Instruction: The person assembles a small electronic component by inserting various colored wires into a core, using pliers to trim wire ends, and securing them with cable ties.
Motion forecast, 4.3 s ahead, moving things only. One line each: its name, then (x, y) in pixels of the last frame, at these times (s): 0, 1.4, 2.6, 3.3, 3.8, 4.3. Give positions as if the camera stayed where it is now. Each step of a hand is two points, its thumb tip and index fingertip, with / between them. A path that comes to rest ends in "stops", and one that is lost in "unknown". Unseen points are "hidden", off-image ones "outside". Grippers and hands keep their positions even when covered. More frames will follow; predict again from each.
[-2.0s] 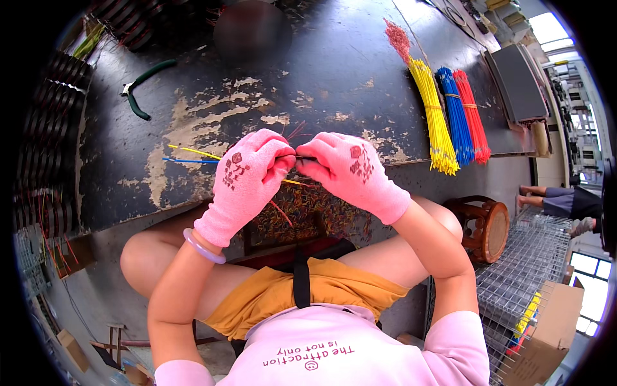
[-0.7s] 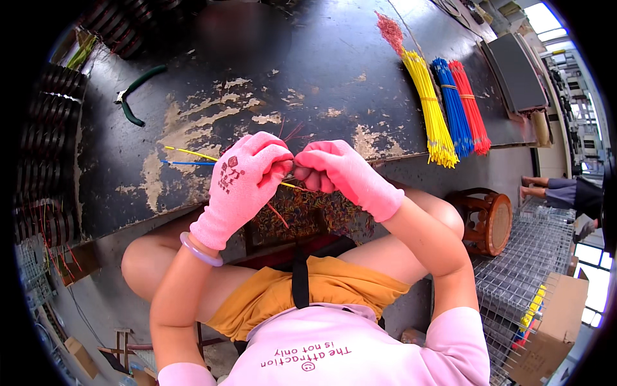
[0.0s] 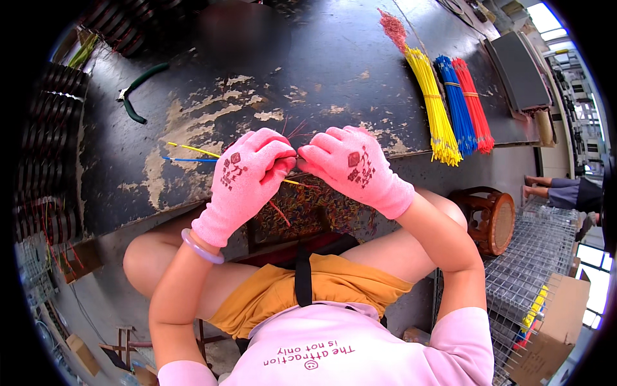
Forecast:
stator core with colored lead wires: (275, 173) (254, 172) (261, 170) (260, 172) (257, 173) (254, 173)
red lead wire: hidden hidden (483, 123) (488, 142) (377, 178) (286, 162)
left hand: (284, 163)/(287, 156) (244, 153)/(257, 136) (253, 151)/(265, 134) (248, 153)/(262, 137) (394, 182)/(423, 164) (285, 157)/(312, 139)
right hand: (300, 166)/(311, 160) (481, 142)/(486, 153) (493, 146)/(490, 149) (502, 166)/(501, 171) (467, 188)/(490, 171) (477, 150)/(478, 154)

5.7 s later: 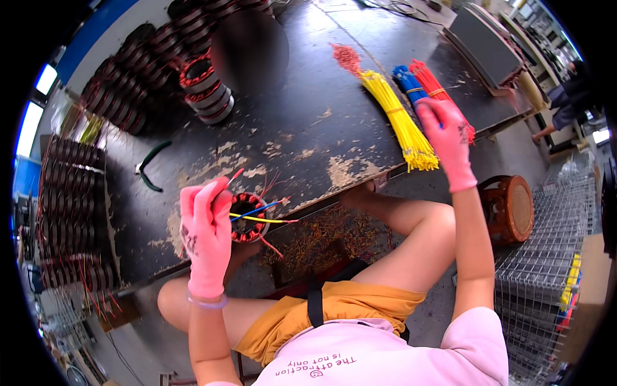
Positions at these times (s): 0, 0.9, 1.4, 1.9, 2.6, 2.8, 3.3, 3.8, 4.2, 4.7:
red lead wire: (218, 198) (222, 221) (225, 212) (229, 210) (212, 220) (219, 222) (228, 212) stops
left hand: (224, 197)/(224, 177) (257, 193)/(255, 180) (250, 192)/(247, 178) (255, 199)/(252, 188) (260, 201)/(256, 193) (268, 201)/(261, 196) (271, 203)/(268, 197) stops
right hand: (420, 116)/(424, 112) (274, 181)/(272, 181) (282, 196)/(288, 188) (281, 194)/(277, 189) (272, 186)/(268, 182) (271, 187)/(271, 185) (285, 203)/(273, 184) (285, 199)/(286, 191) (281, 192)/(286, 185) (284, 192)/(283, 188)

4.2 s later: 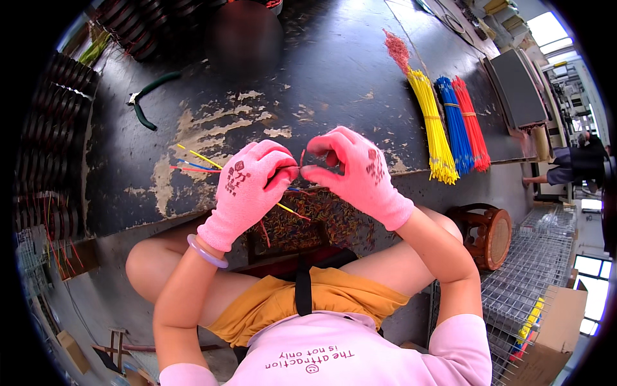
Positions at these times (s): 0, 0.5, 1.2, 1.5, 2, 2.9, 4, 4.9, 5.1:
stator core with colored lead wires: hidden hidden hidden hidden hidden hidden (264, 182) (280, 169) (248, 151)
red lead wire: (233, 171) (234, 171) (236, 170) (237, 169) (237, 170) (236, 172) (240, 180) (280, 159) (234, 157)
green-handled cutting pliers: (144, 98) (144, 98) (144, 98) (144, 98) (144, 98) (144, 98) (144, 98) (150, 78) (240, 77)
left hand: (287, 172)/(287, 165) (287, 172)/(287, 166) (289, 174)/(291, 169) (286, 175)/(290, 167) (288, 174)/(291, 169) (288, 175)/(290, 170) (262, 211)/(273, 150) (282, 199)/(264, 137) (254, 181)/(243, 122)
right hand: (304, 162)/(311, 155) (308, 163)/(305, 158) (312, 170)/(310, 181) (332, 205)/(354, 196) (309, 171)/(311, 163) (313, 161)/(310, 175) (313, 164)/(306, 155) (157, 80)/(171, 88) (269, 60)/(240, 97)

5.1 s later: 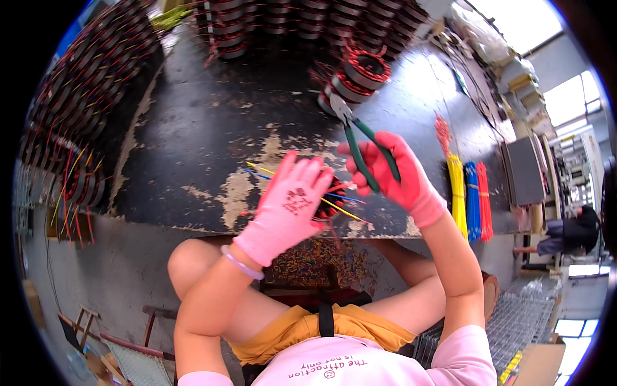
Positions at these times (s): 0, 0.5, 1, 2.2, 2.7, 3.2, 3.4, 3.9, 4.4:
stator core with colored lead wires: (320, 195) (309, 187) (310, 186) (310, 189) (308, 189) (307, 189) (297, 182) (298, 180) (261, 194)
red lead wire: (308, 197) (308, 180) (308, 183) (304, 188) (297, 200) (295, 202) (289, 200) (289, 201) (250, 202)
green-handled cutting pliers: (360, 140) (381, 215) (375, 209) (376, 212) (379, 212) (378, 205) (378, 217) (363, 203) (316, 134)
left hand: (319, 222)/(326, 169) (301, 213)/(324, 162) (301, 212)/(324, 162) (303, 214)/(315, 158) (308, 214)/(306, 157) (315, 213)/(301, 158) (311, 201)/(282, 156) (312, 201)/(283, 157) (267, 220)/(261, 164)
right hand: (375, 131)/(338, 150) (381, 224)/(364, 232) (373, 214)/(362, 229) (374, 215)/(363, 229) (381, 219)/(367, 234) (378, 207)/(362, 221) (382, 214)/(361, 232) (363, 201)/(350, 220) (315, 162)/(331, 142)

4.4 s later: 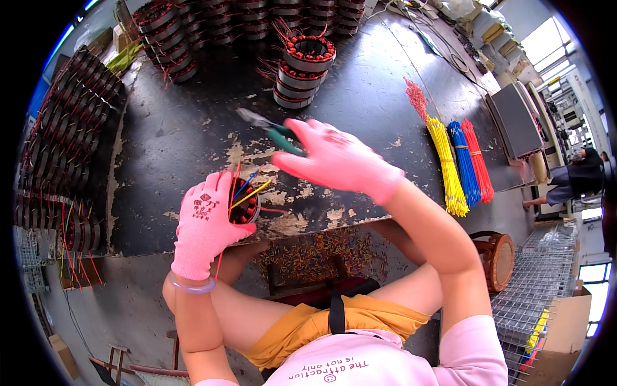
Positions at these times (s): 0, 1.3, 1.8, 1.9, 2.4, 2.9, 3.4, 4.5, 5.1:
stator core with colored lead wires: (239, 202) (231, 207) (169, 218) (98, 223) (67, 219) (69, 223) (72, 219) hidden hidden
red lead wire: (229, 212) (222, 213) (159, 222) (95, 243) (68, 235) (70, 238) (72, 233) hidden hidden
green-handled cutting pliers: (275, 131) (208, 113) stops
stator core with red windings: (309, 53) (309, 53) (309, 53) (309, 53) (309, 53) (309, 53) (309, 53) (323, 184) (320, 186)
left hand: (250, 226)/(233, 173) (238, 234)/(223, 179) (190, 245)/(147, 186) (123, 247)/(78, 199) (74, 226)/(51, 206) (75, 227)/(54, 208) (84, 233)/(54, 206) (320, 194)/(323, 169) (318, 210)/(327, 194)
right hand: (279, 160)/(297, 135) (375, 122)/(381, 97) (387, 109)/(390, 91) (373, 123)/(372, 102) (350, 174)/(344, 144) unknown

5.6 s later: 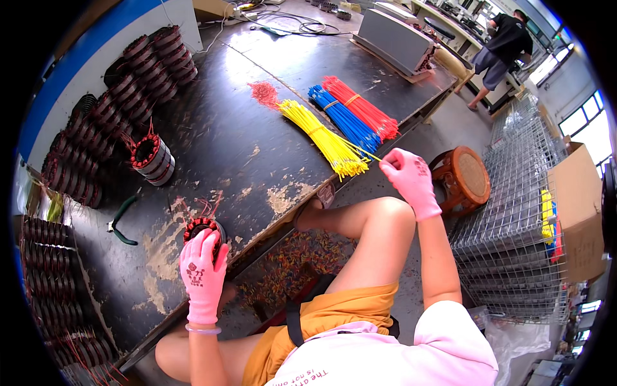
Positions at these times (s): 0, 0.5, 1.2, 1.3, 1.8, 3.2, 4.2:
stator core with red windings: (204, 235) (204, 263) stops
yellow lead wire: (349, 145) (167, 267) (185, 259) (185, 259) (187, 258) (190, 267) (188, 265)
left hand: (222, 249)/(213, 236) (196, 254)/(193, 237) (200, 241)/(199, 235) (201, 240)/(199, 236) (202, 239)/(200, 234) (207, 248)/(201, 234) (204, 245)/(199, 236)
right hand: (382, 165)/(385, 166) (223, 233)/(221, 228) (234, 221)/(233, 221) (254, 145)/(241, 150) (223, 290)/(213, 266) (228, 243)/(224, 236) (266, 110)/(262, 114)

